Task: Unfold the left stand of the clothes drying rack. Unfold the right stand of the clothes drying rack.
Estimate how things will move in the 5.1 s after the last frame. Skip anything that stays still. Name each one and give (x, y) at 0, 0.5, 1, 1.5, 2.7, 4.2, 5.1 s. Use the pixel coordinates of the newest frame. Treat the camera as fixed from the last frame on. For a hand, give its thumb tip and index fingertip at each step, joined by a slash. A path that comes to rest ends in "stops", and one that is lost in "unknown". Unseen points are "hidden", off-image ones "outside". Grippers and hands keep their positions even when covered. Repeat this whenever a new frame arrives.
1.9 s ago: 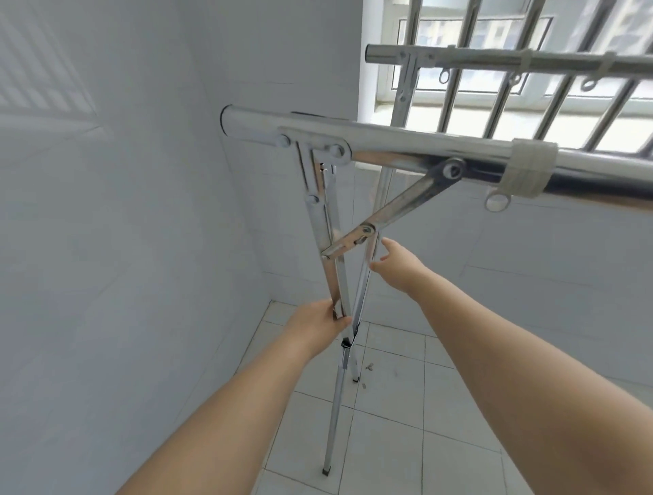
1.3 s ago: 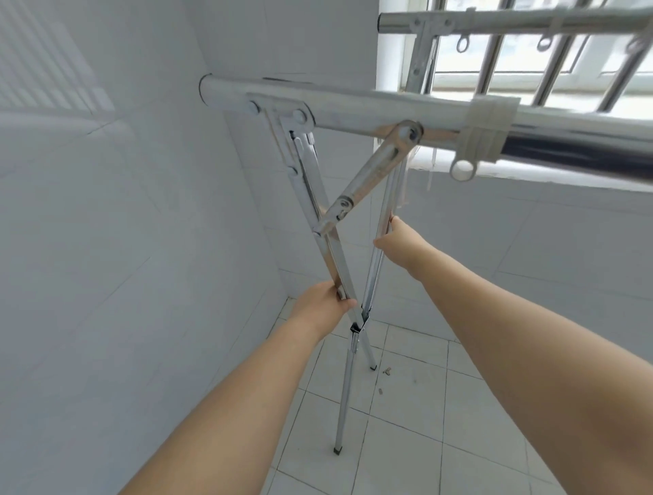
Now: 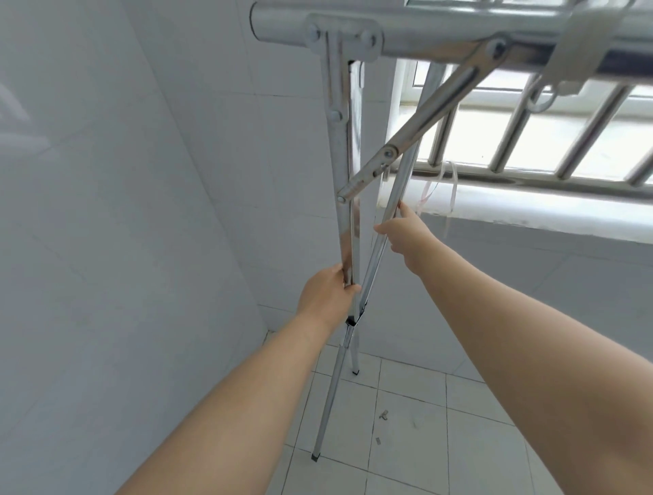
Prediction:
metal folding clothes drying rack: (388, 155) (368, 154) (391, 146) outside outside hidden hidden
left hand: (355, 285)/(351, 283) (345, 274)/(340, 274) (351, 315)/(339, 305) (520, 398)/(508, 357) unknown
right hand: (380, 230)/(392, 203) (369, 229)/(382, 195) (380, 260)/(408, 228) (617, 416)/outside unknown

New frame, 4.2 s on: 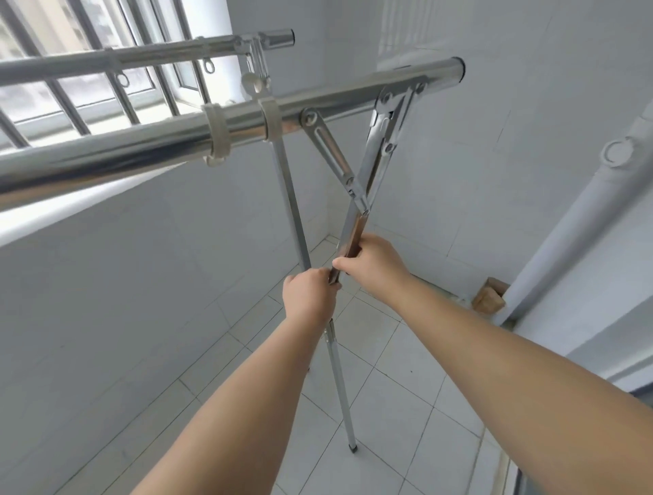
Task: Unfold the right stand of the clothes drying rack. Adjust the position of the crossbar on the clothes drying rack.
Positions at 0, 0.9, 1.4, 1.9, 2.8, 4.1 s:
metal folding clothes drying rack: (306, 112) (261, 77) (251, 61) (246, 62) (22, 91) (22, 91)
left hand: (335, 280)/(330, 285) (293, 195)/(289, 203) (291, 167)/(287, 174) (281, 176)/(277, 179) (167, 236)/(164, 237) outside
right hand: (337, 261)/(343, 262) (292, 172)/(292, 167) (293, 146)/(294, 144) (297, 146)/(300, 145) (230, 202)/(236, 178) outside

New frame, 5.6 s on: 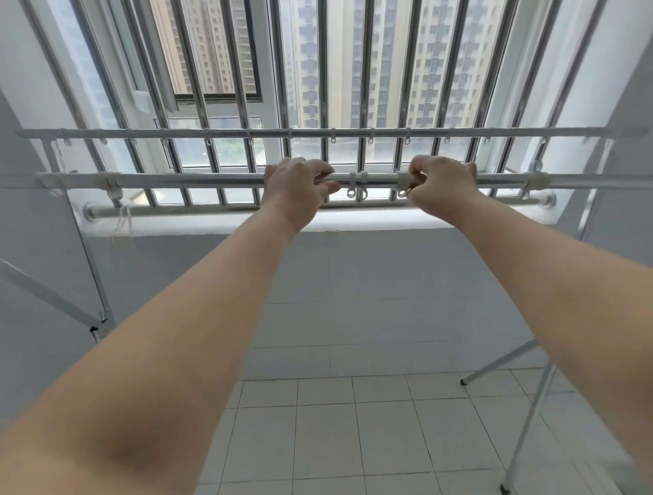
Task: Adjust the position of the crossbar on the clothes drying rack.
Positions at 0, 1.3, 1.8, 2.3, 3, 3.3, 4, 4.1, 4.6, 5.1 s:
metal folding clothes drying rack: (357, 180) (366, 211) (338, 206) (341, 211) (430, 203) (378, 208) (422, 203) (427, 204) (446, 202) (386, 202)
left hand: (337, 178)/(331, 169) (329, 194)/(329, 215) (293, 189)/(295, 213) (301, 197)/(302, 216) (411, 189)/(406, 176) (478, 214)/(458, 195) (513, 196)/(497, 195) (519, 195)/(504, 195) (532, 196)/(522, 189) (463, 184)/(458, 168)
right hand: (422, 186)/(414, 183) (421, 210)/(421, 215) (393, 210)/(391, 210) (401, 221)/(395, 215) (496, 190)/(479, 161) (580, 208)/(565, 181) (617, 204)/(593, 198) (623, 204)/(596, 197) (646, 205)/(611, 191) (576, 173)/(558, 147)

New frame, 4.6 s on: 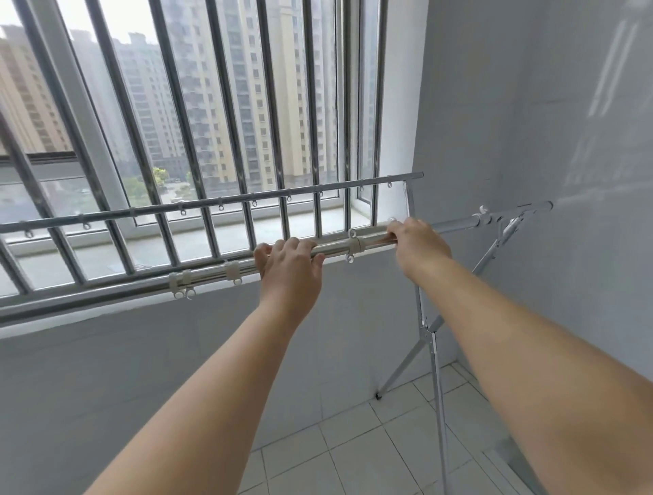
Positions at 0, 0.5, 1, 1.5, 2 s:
metal folding clothes drying rack: (235, 269) (144, 288) (144, 288) outside outside
left hand: (316, 249)/(313, 241) (231, 254)/(230, 234) outside outside outside
right hand: (412, 241)/(391, 230) (339, 226)/(326, 200) (6, 290)/(25, 250) outside outside

